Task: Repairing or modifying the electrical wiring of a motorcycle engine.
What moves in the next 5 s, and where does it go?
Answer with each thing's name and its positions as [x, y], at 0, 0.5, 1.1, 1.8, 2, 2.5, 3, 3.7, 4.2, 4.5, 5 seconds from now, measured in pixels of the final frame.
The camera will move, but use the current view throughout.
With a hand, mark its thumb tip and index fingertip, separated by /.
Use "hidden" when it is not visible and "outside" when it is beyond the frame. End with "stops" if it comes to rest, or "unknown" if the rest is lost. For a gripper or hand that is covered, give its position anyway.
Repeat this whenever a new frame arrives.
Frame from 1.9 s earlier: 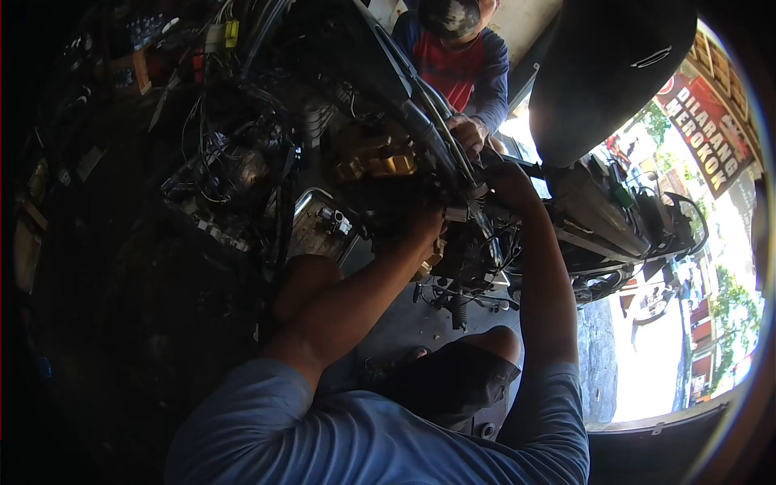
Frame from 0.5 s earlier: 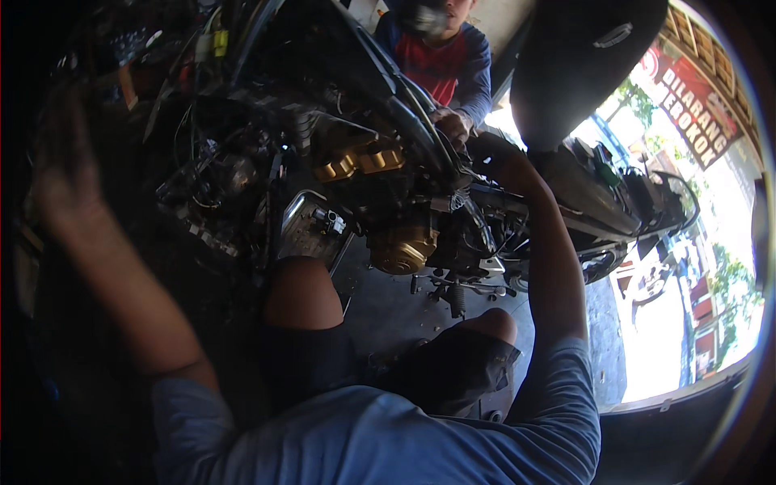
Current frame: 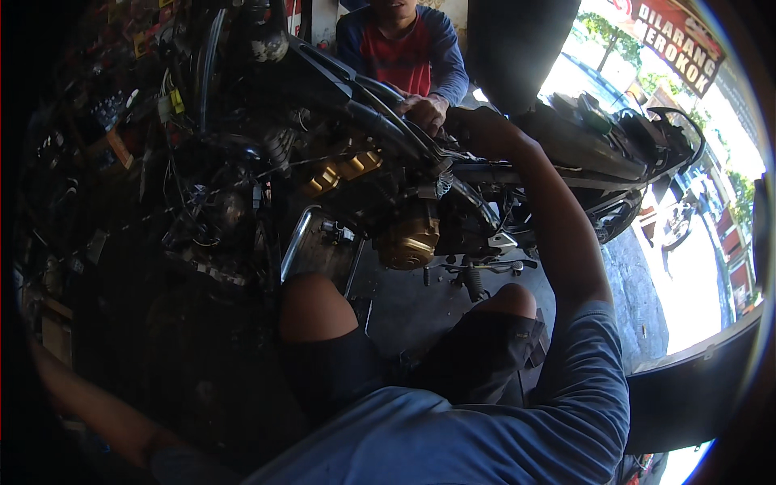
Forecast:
long black wire with white stripes: [216, 192] [100, 245] [145, 177] [127, 137] [151, 271] [352, 188] [350, 207] [327, 153] [343, 106] hidden hidden
right hand: [462, 139]/[451, 125] [454, 147]/[450, 138] [225, 178]/[212, 152] [307, 151]/[301, 140] [387, 162]/[374, 145] [351, 211]/[351, 172] [363, 212]/[365, 212] [346, 172]/[344, 169] [355, 123]/[352, 113] [338, 126]/[328, 105] [270, 108]/[257, 100]

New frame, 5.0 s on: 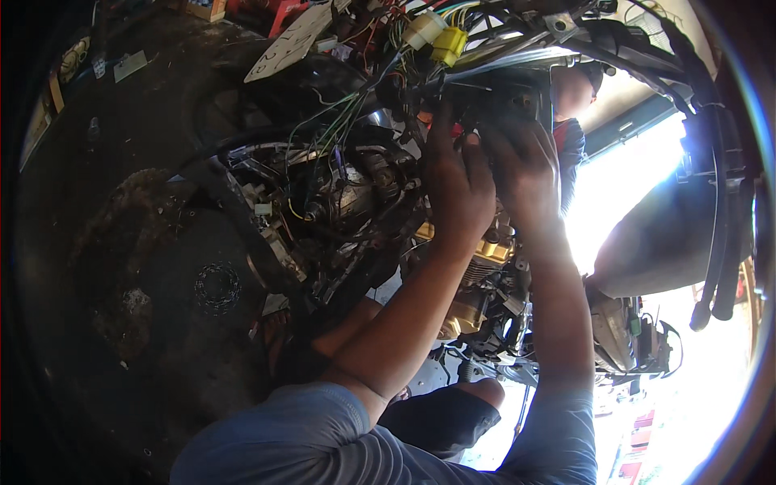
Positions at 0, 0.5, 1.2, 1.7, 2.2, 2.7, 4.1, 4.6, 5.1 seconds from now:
left hand: [471, 136]/[450, 104] [472, 142]/[457, 105] [465, 135]/[466, 115] [451, 113]/[459, 88] [436, 105]/[435, 102] [432, 126]/[446, 81] [445, 96]/[441, 80] [458, 88]/[448, 82] outside/[402, 1]
right hand: [489, 148]/[488, 130] [484, 141]/[476, 120] [469, 132]/[476, 114] [476, 134]/[475, 123] [468, 126]/[467, 113] [466, 157]/[468, 130] [496, 103]/[498, 87] [484, 87]/[478, 76] [485, 74]/[490, 57]

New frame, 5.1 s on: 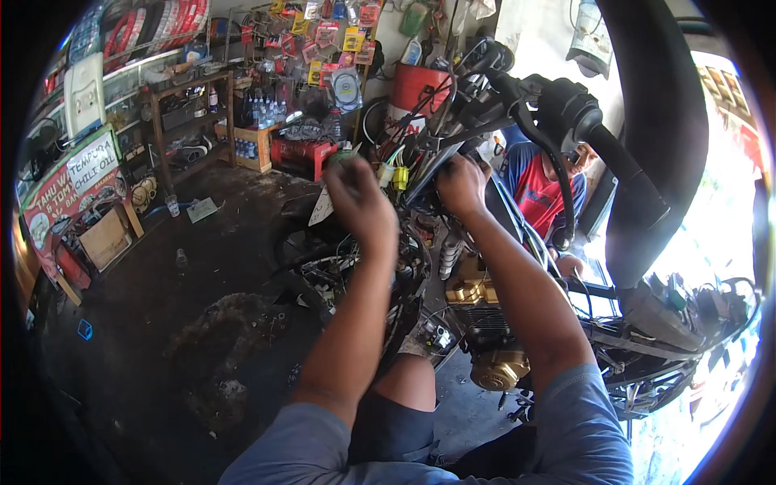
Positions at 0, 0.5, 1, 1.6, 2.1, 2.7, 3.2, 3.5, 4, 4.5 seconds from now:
long black wire with white stripes: hidden hidden hidden hidden hidden [304, 114] [237, 105] [230, 118] hidden hidden
left hand: [361, 160]/[357, 162] [414, 132]/[415, 141] [427, 136]/[419, 152] [421, 139]/[415, 152] [390, 131]/[384, 140] [268, 67]/[270, 62] [131, 61]/[137, 63] [126, 61]/[131, 62] [117, 71]/[124, 70] [92, 78]/[102, 76]
right hand: [440, 171]/[440, 156] [437, 162]/[434, 150] [434, 171]/[429, 155] [431, 174]/[422, 162] [457, 200]/[465, 188] [441, 342]/[451, 324] [504, 324]/[512, 304] [478, 313]/[488, 283] [471, 279]/[480, 261] [461, 320]/[456, 312]

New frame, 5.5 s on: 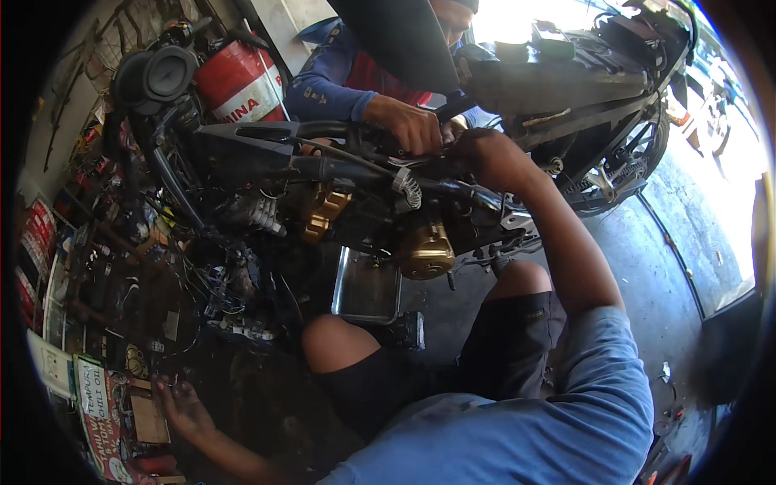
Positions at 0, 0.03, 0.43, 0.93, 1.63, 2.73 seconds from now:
long black wire with white stripes: [194, 309] [196, 309] [198, 316] hidden hidden [158, 322]
left hand: [161, 388]/[154, 373] [161, 387]/[154, 372] [160, 383]/[153, 368] [209, 375]/[202, 362] [167, 381]/[153, 361] [172, 357]/[155, 344]
right hand: [460, 167]/[452, 154] [460, 168]/[453, 156] [464, 169]/[450, 155] [470, 189]/[481, 192] [421, 315]/[399, 303] [425, 420]/[421, 416]

